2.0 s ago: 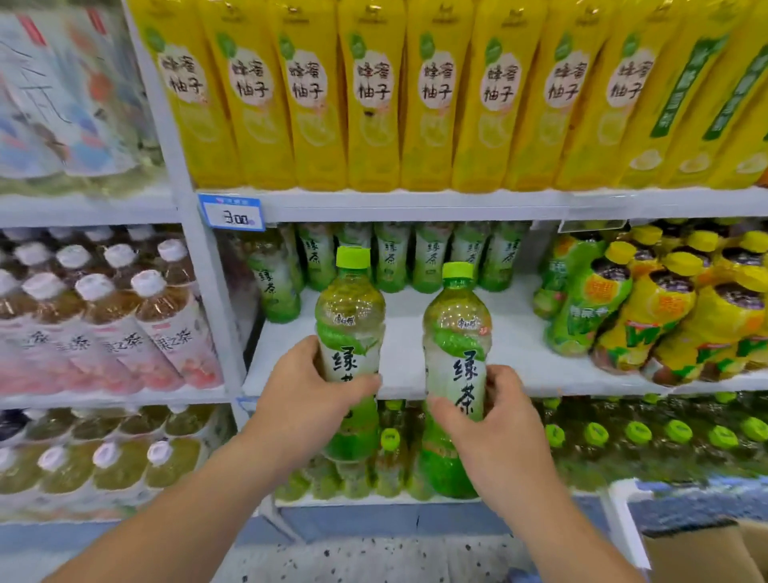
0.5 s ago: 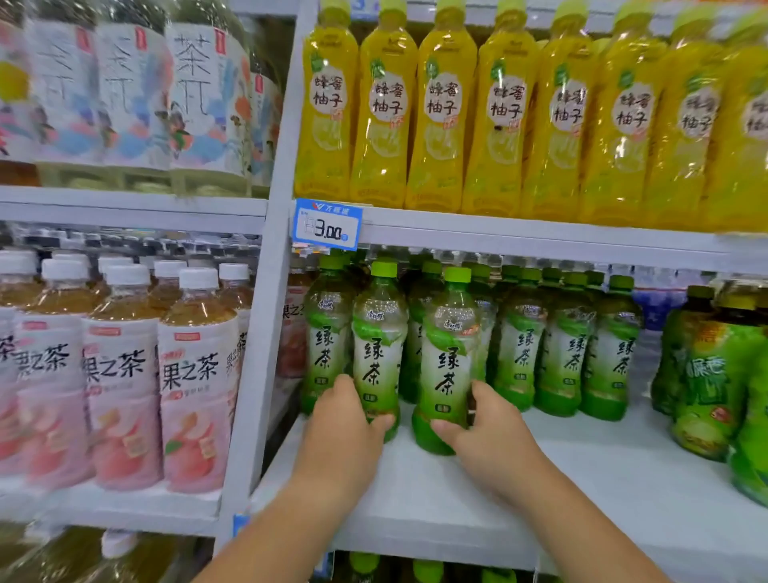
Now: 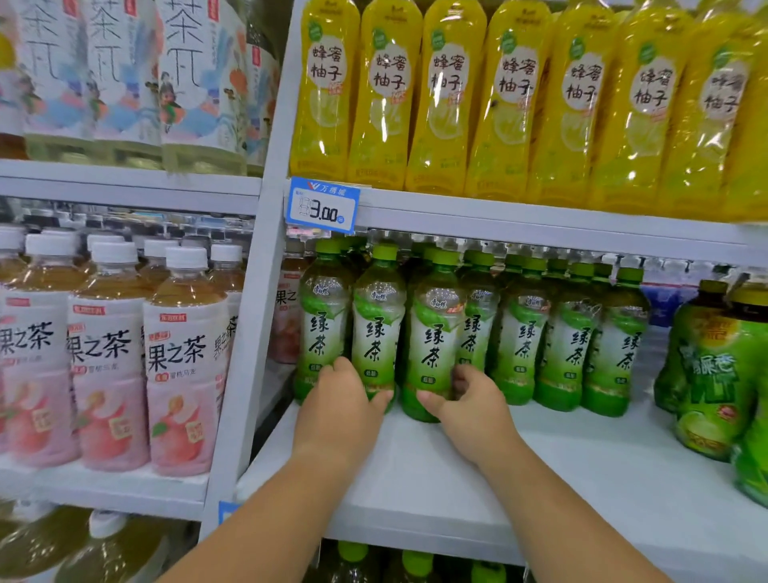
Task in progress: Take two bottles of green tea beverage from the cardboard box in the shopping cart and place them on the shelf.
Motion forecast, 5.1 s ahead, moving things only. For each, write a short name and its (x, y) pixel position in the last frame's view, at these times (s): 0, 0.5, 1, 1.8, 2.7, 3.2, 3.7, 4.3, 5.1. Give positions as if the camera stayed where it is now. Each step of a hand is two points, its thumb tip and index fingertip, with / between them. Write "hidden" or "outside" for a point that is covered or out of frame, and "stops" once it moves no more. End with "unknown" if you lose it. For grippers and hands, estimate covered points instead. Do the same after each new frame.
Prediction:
green tea bottle: (433, 337) (432, 336) (430, 335) (427, 334) (443, 323) stops
left hand: (390, 383)/(355, 376) (382, 385)/(362, 380) (376, 379)/(361, 377) (366, 385)/(350, 369) (494, 415)/(433, 454) unknown
right hand: (417, 394)/(434, 373) (415, 395)/(428, 374) (414, 394)/(434, 373) (436, 391)/(445, 387) (716, 548)/(677, 578) unknown

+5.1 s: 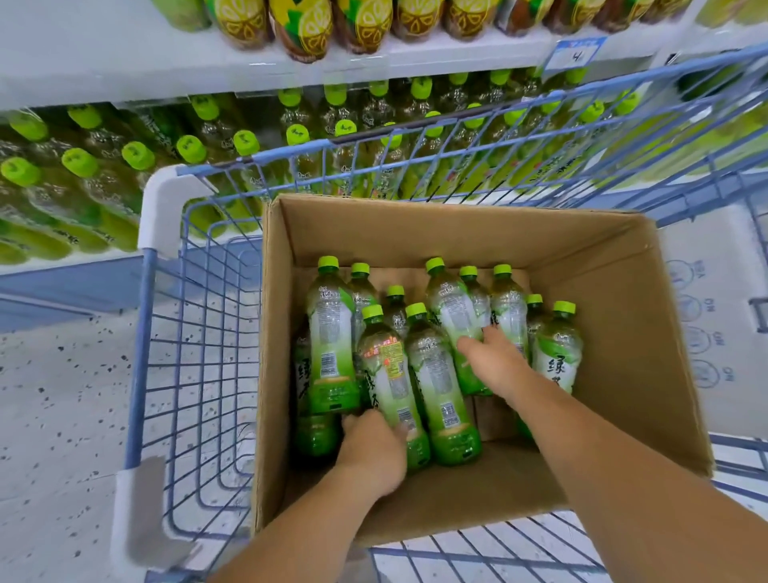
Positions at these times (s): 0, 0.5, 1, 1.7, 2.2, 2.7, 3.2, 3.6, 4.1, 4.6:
green tea bottle: (390, 385) (388, 391) (391, 393) (244, 342) outside outside outside outside outside outside
green tea bottle: (456, 325) (476, 365) (480, 385) (354, 372) outside outside outside outside outside outside
left hand: (401, 416)/(382, 423) (415, 412)/(391, 417) (423, 430)/(397, 414) (242, 416)/(255, 355) outside outside outside outside outside outside
right hand: (459, 339)/(474, 329) (459, 370)/(479, 362) (457, 378)/(475, 372) (331, 369)/(344, 343) outside outside outside outside outside outside

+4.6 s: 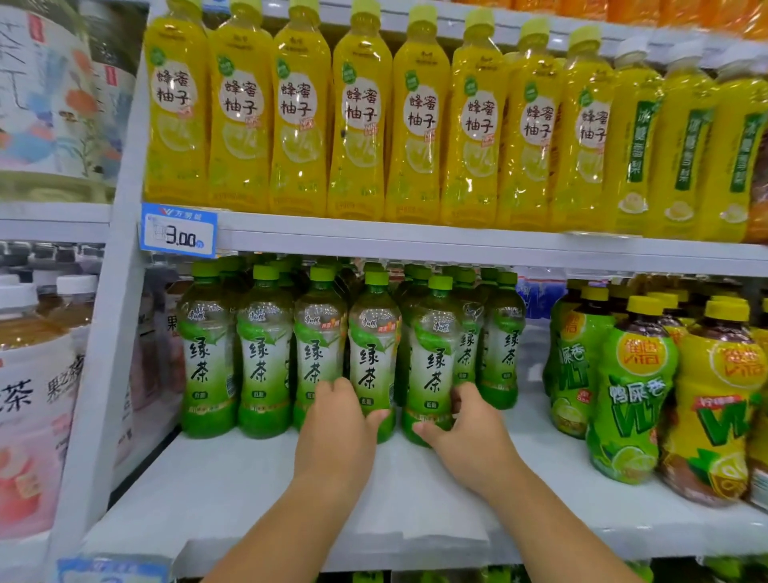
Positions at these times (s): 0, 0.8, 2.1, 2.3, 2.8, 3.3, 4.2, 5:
left hand: (387, 400)/(356, 393) (388, 397)/(360, 402) (368, 404)/(372, 399) (363, 419)/(368, 420) (373, 429)/(374, 499) unknown
right hand: (414, 423)/(439, 399) (417, 412)/(427, 393) (447, 402)/(453, 400) (450, 424)/(449, 414) (549, 517)/(539, 509) unknown

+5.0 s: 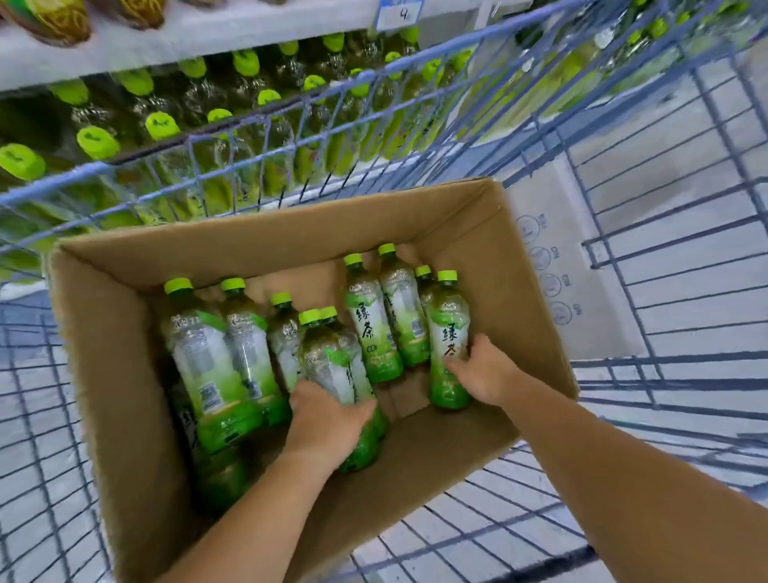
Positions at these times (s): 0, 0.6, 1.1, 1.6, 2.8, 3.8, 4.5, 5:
green tea bottle: (332, 382) (331, 383) (316, 384) (140, 397) hidden outside outside outside
green tea bottle: (449, 340) (451, 339) (415, 351) (310, 337) outside outside outside outside
left hand: (371, 399)/(317, 390) (366, 396)/(310, 384) (345, 404)/(324, 383) (205, 434)/(177, 365) unknown
right hand: (445, 356)/(466, 350) (431, 365)/(443, 354) (402, 379)/(407, 361) (289, 375)/(294, 350) outside outside outside outside

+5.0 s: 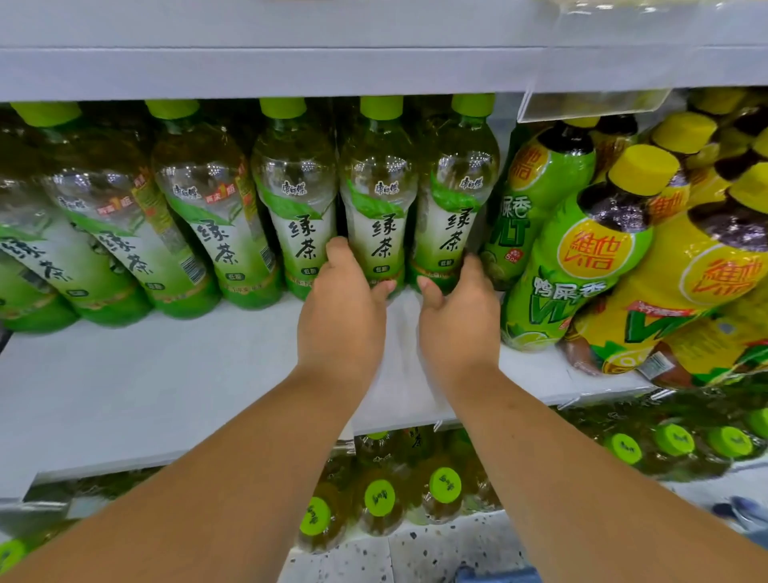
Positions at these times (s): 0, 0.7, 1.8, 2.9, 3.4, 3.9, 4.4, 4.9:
green tea bottle: (380, 198) (380, 193) (379, 229) stops
green tea bottle: (456, 195) (452, 190) (445, 224) stops
left hand: (391, 276)/(353, 250) (385, 270)/(361, 265) (338, 354)/(335, 347) unknown
right hand: (427, 274)/(456, 255) (425, 268)/(458, 244) (453, 341)/(459, 326) unknown

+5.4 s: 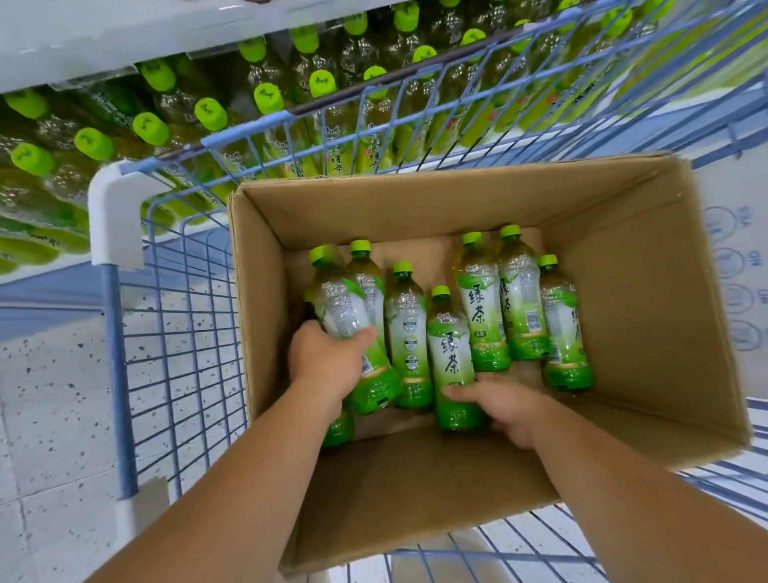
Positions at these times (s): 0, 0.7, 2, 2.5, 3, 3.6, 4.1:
green tea bottle: (352, 331) (393, 363) outside hidden hidden outside outside
green tea bottle: (452, 358) (472, 360) hidden hidden hidden outside outside
left hand: (374, 326)/(349, 329) (401, 336)/(396, 337) unknown
right hand: (438, 396)/(446, 383) (464, 380)/(480, 350) unknown

